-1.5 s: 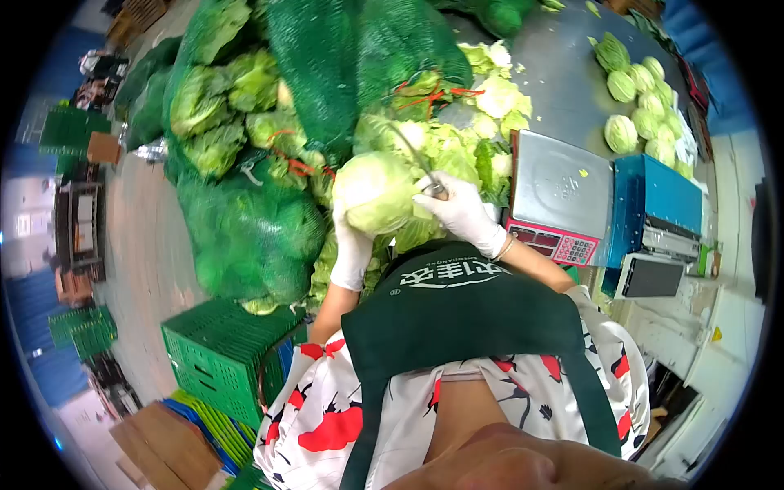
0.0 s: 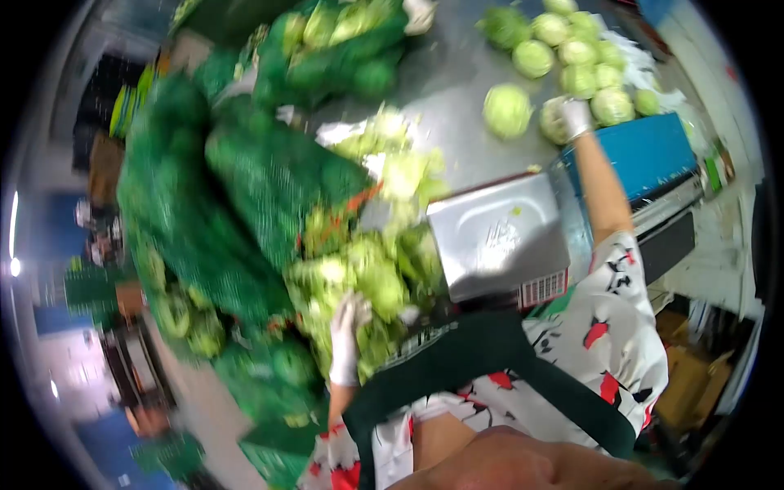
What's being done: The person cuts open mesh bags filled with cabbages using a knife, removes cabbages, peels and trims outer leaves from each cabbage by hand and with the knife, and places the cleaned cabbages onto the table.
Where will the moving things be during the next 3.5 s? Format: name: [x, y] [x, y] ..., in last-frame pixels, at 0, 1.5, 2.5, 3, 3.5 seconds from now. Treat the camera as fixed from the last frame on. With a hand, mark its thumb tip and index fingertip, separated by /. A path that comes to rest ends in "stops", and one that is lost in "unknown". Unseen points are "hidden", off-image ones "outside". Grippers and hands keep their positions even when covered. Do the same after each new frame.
bunch of loose cabbage leaves: [361, 284] [353, 301] [339, 446] [345, 394] [352, 387]
left hand: [349, 304]/[353, 291] [327, 299]/[311, 302] [363, 460]/[361, 448] [346, 401]/[349, 395] [374, 390]/[376, 385]
right hand: [545, 103]/[548, 109] [354, 279]/[355, 287] [337, 456]/[322, 440] [344, 402]/[340, 386] [355, 386]/[359, 377]

